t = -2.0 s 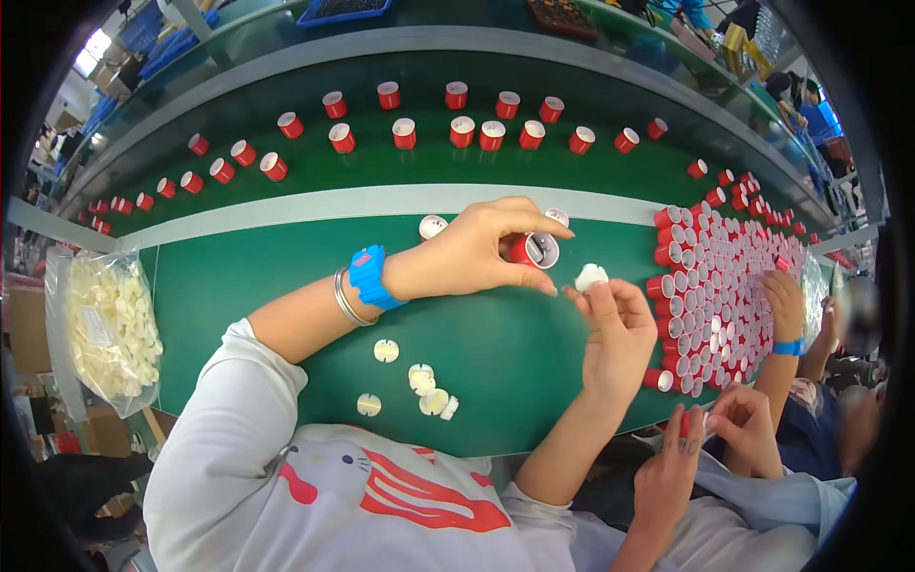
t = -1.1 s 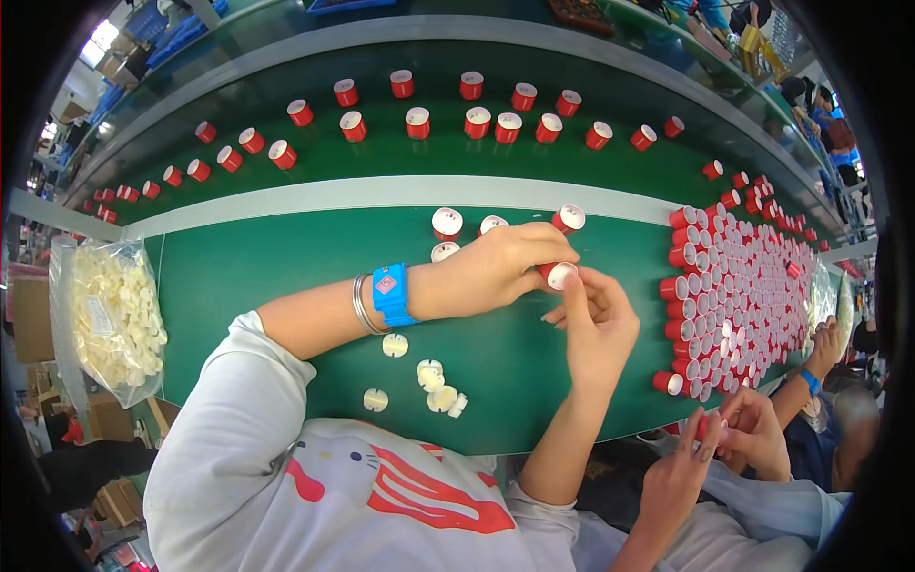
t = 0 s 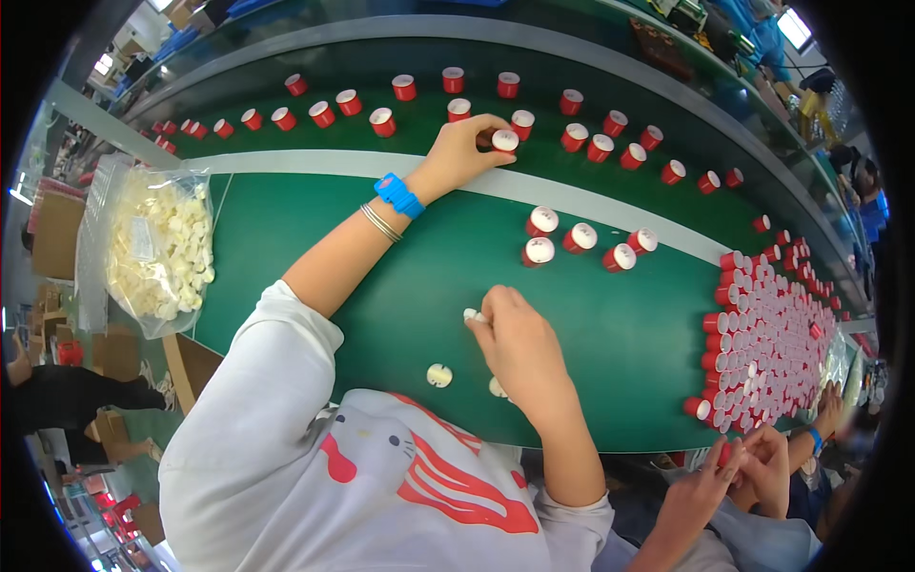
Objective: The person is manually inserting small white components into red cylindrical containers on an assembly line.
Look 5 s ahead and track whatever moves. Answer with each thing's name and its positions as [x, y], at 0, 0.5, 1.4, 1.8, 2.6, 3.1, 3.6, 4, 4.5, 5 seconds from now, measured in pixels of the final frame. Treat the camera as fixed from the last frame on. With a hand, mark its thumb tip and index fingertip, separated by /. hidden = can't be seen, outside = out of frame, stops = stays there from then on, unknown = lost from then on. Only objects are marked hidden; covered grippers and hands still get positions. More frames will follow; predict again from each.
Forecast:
red cylindrical container: [503, 142] [602, 275] hidden hidden hidden hidden hidden hidden hidden hidden
red cylindrical container: hidden hidden [744, 300] [666, 272] [652, 297] [651, 302] [645, 304] [642, 305] [618, 277] [601, 300]
white plastic insert: [473, 316] [608, 330] [612, 367] [646, 366] [652, 303] [653, 303] [646, 305] hidden hidden hidden
left hand: [506, 158]/[505, 132] [584, 288]/[606, 269] [705, 330]/[725, 322] [671, 295]/[682, 263] [626, 305]/[663, 286] [626, 304]/[661, 288] [625, 305]/[654, 292] [623, 307]/[652, 294] [609, 297]/[629, 270] [592, 312]/[605, 292]
right hand: [480, 320]/[495, 314] [602, 340]/[611, 333] [603, 372]/[618, 374] [638, 375]/[650, 375] [653, 318]/[648, 307] [653, 314]/[649, 309] [646, 298]/[641, 306] [635, 294]/[640, 303] [624, 325]/[621, 322] [502, 363]/[517, 345]

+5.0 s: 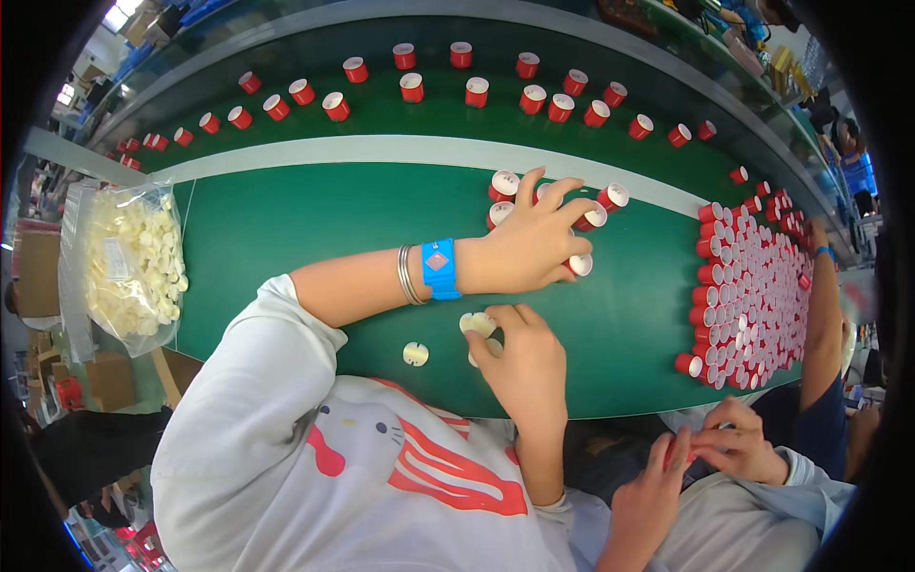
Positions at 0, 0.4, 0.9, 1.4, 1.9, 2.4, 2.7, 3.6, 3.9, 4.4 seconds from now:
red cylindrical container: hidden hidden hidden [607, 260] [594, 279] [590, 280] [591, 287] [592, 275] [601, 273] [550, 131]
white plastic insert: [482, 325] [601, 323] [654, 353] [641, 331] [600, 282] [595, 282] [596, 288] hidden hidden hidden
left hand: [570, 278]/[581, 256] [577, 279]/[599, 246] [694, 317]/[707, 311] [604, 287]/[636, 248] [576, 284]/[610, 267] [574, 282]/[605, 266] [578, 288]/[608, 273] [570, 278]/[606, 258] [561, 271]/[609, 253] [557, 151]/[568, 130]
right hand: [480, 338]/[494, 318] [595, 332]/[610, 314] [648, 360]/[665, 362] [640, 341]/[643, 332] [608, 292]/[608, 290] [603, 281]/[601, 283] [603, 280]/[603, 285] [596, 269]/[606, 263] [589, 260]/[602, 259] [632, 299]/[624, 291]

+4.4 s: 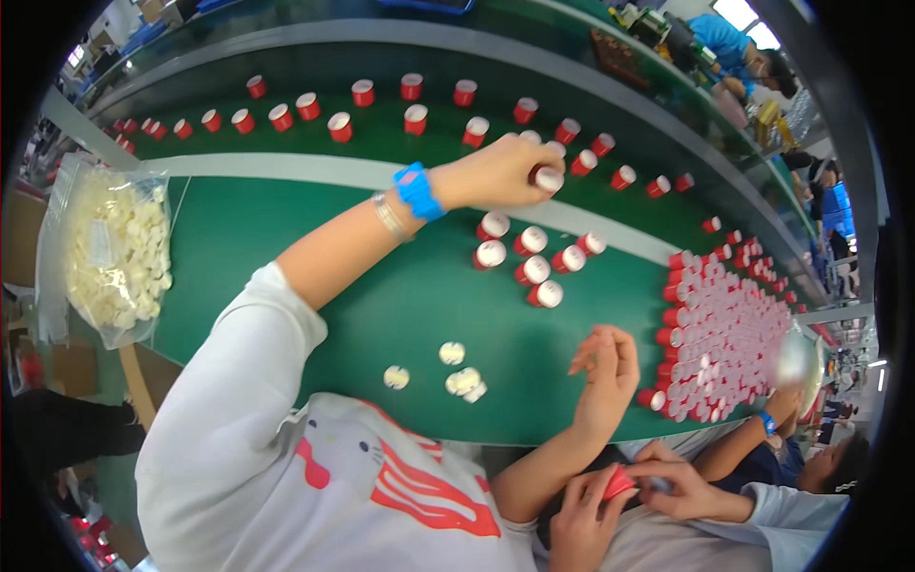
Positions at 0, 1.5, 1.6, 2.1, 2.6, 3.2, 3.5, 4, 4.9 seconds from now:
red cylindrical container: [545, 177] [558, 232] stops
red cylindrical container: hidden [685, 319] [652, 298] [578, 305] [575, 312] [536, 270] [439, 266] [443, 266] [450, 264]
red container with dark interior: hidden hidden hidden hidden hidden hidden hidden [690, 290] [577, 299]
white plastic insert: [396, 376] [577, 401] [590, 390] [584, 310] [577, 314] hidden hidden hidden hidden
white plastic insert: [452, 353] [452, 353] [452, 353] [452, 353] [452, 353] [452, 353] [449, 342] [595, 350] [605, 335]
left hand: [547, 196]/[559, 177] [668, 342]/[679, 326] [651, 332]/[659, 307] [562, 325]/[592, 294] [558, 316]/[587, 300] [523, 287]/[550, 261] [440, 287]/[449, 252] [660, 313]/[680, 306] [568, 324]/[608, 283]
right hand: [604, 335]/[597, 328] [579, 404]/[593, 396] [594, 394]/[604, 389] [599, 319]/[592, 315] [586, 308]/[584, 312] [520, 334]/[540, 329] [450, 350]/[456, 337] [597, 361]/[600, 349] [602, 345]/[612, 341]

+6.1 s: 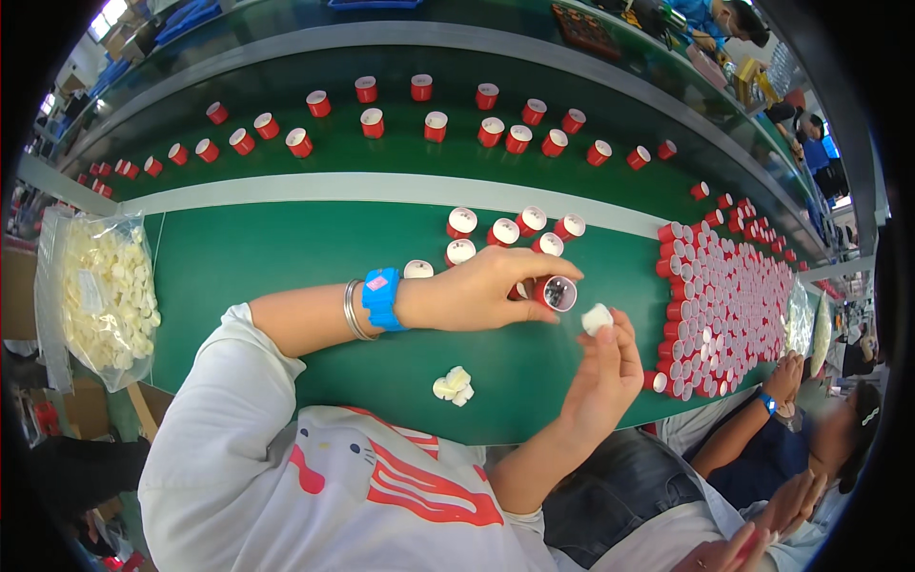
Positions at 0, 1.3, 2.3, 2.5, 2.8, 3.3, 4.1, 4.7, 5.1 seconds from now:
red cylindrical container: [525, 285] [525, 285] [525, 285] [525, 285] [525, 285] [525, 285] [517, 279] [507, 268] [504, 277]
red container with dark interior: [555, 293] [568, 370] stops
red cylindrical container: hidden [623, 259] [556, 301] [549, 313] [528, 296] [412, 242] hidden hidden hidden
bunch of capped red containers: [506, 237] [506, 237] [506, 237] [506, 237] [506, 237] [506, 237] [488, 240] stops
white plastic insert: [596, 320] [610, 363] [559, 302] hidden hidden hidden hidden hidden hidden
left hand: [544, 323]/[573, 288] [625, 281]/[635, 246] [544, 312]/[571, 285] [537, 320]/[565, 294] [513, 309]/[542, 276] [413, 272]/[415, 227] [467, 299]/[474, 209] [484, 267]/[488, 208] [485, 266]/[485, 213]
right hand: [609, 334]/[601, 325] [613, 368]/[608, 365] [564, 295]/[564, 290] [555, 311]/[558, 309] [560, 320]/[571, 304] [537, 317]/[575, 210] [508, 308]/[526, 200] [499, 269]/[496, 209] [500, 282]/[496, 205]

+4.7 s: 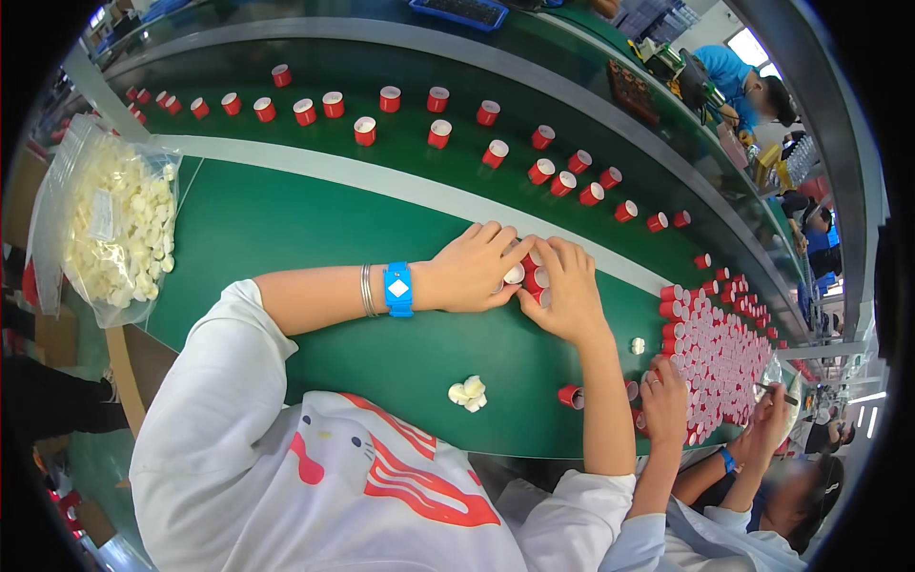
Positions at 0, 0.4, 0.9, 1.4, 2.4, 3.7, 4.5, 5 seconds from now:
red container with dark interior: [572, 396] [572, 396] [572, 396] [572, 396] [572, 396] [572, 396] [556, 373] [554, 373]
bunch of capped red containers: [523, 272] [526, 271] [522, 267] [521, 264] [497, 88] [500, 97] stops
left hand: [514, 292]/[530, 241] [516, 292]/[527, 245] [514, 281]/[518, 242] [508, 276]/[514, 249] [481, 96]/[480, 84] [490, 165]/[504, 154] [536, 363]/[577, 343] [534, 385]/[568, 372]
right hand: [525, 297]/[536, 244] [523, 309]/[538, 240] [522, 289]/[529, 233] [521, 279]/[526, 230] [505, 106]/[514, 77] [536, 433]/[562, 400] [547, 386]/[571, 373] [553, 418]/[574, 410]

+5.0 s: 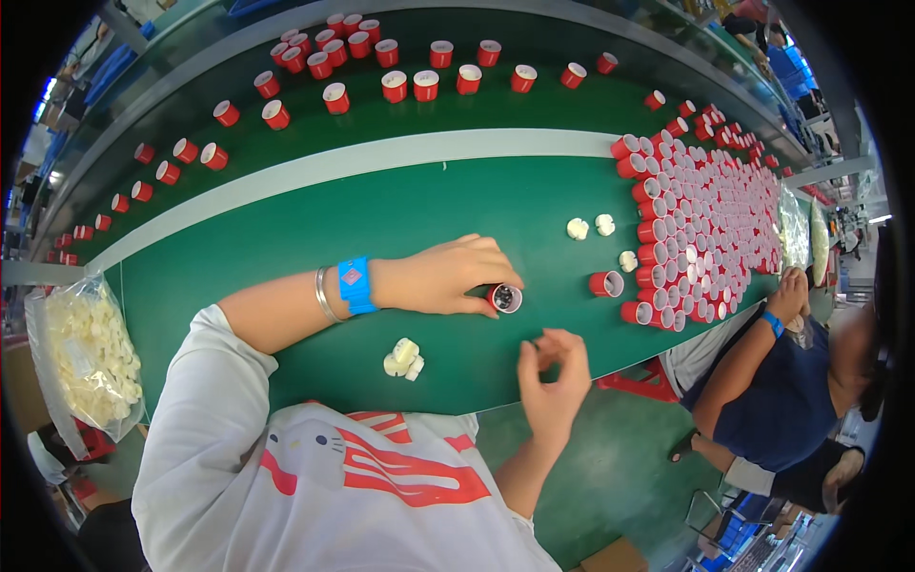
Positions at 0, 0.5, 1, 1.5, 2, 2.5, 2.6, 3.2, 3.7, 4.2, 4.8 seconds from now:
red cylindrical container: [606, 285] [606, 285] [606, 285] [606, 285] [606, 285] [620, 273] [615, 263] [546, 238] [544, 246] [543, 254] [452, 147]
white plastic insert: [413, 368] [413, 368] [413, 368] [464, 355] [470, 352] [591, 347] [593, 343] [575, 300] [553, 248] [548, 254] hidden
left hand: [488, 319]/[524, 288] [335, 490]/[140, 526] [300, 544]/outside [288, 175]/[320, 34] [505, 192]/[522, 172] [600, 290]/[628, 273] [597, 281]/[628, 270] [531, 270]/[568, 237] [533, 262]/[564, 232] [534, 262]/[561, 239] [456, 161]/[460, 131]
right hand: [530, 347]/[549, 331] [531, 329]/[552, 306] [447, 362]/[450, 343] [462, 368]/[478, 343] [481, 364]/[493, 347] [583, 355]/[596, 349] [585, 350]/[596, 347] [571, 309]/[578, 303] [565, 262]/[561, 260] [552, 250]/[553, 252] [534, 247]/[547, 250]

